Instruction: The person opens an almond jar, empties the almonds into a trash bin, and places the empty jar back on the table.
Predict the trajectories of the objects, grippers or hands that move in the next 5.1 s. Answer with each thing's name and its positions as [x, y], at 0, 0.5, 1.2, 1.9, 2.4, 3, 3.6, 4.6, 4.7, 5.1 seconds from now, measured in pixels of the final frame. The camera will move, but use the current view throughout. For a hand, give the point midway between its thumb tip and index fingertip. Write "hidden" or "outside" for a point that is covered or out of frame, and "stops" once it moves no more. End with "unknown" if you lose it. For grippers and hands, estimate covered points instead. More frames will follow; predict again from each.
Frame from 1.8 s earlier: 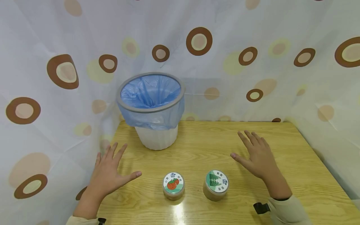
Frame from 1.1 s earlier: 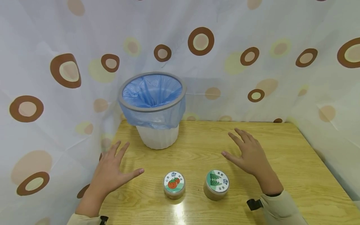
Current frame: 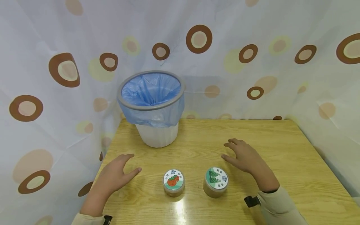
left hand: [144, 159] [144, 153] [147, 146] [151, 138] [150, 131] [148, 124] [150, 121] [151, 112] [152, 111] [152, 108]
right hand: [226, 149] [221, 141] [212, 133] [206, 121] [198, 113] [186, 109] [174, 107] [163, 105] stops

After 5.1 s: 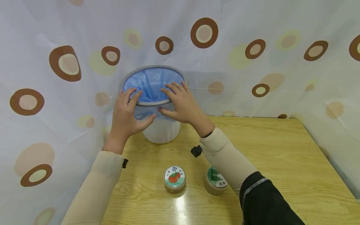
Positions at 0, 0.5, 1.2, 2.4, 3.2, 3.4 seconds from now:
white trash bin with blue liner: [156, 103] [156, 103] [155, 103] [159, 103] [178, 104] [184, 104]
left hand: [154, 104] [155, 103] [155, 102] [159, 101] [178, 102] [184, 103]
right hand: [165, 100] [165, 101] [165, 102] [169, 101] [188, 102] [194, 103]

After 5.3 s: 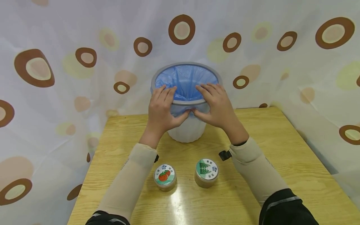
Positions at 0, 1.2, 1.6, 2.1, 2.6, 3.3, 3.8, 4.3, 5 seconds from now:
left hand: [187, 100] [186, 101] [187, 105] [183, 117] [189, 129] [192, 140] [201, 151] [206, 158] [212, 163]
right hand: [198, 99] [199, 99] [208, 101] [216, 110] [219, 121] [221, 143] [221, 149] [218, 160] [215, 163]

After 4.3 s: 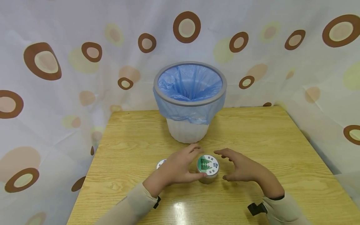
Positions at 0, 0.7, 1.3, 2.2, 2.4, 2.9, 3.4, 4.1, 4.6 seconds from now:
left hand: [209, 161] [215, 166] [214, 168] [215, 167] [215, 167] [215, 167] [215, 167] [214, 166] [213, 165]
right hand: [221, 162] [218, 165] [215, 166] [213, 166] [212, 167] [211, 168] [211, 169] [210, 168] [210, 165]

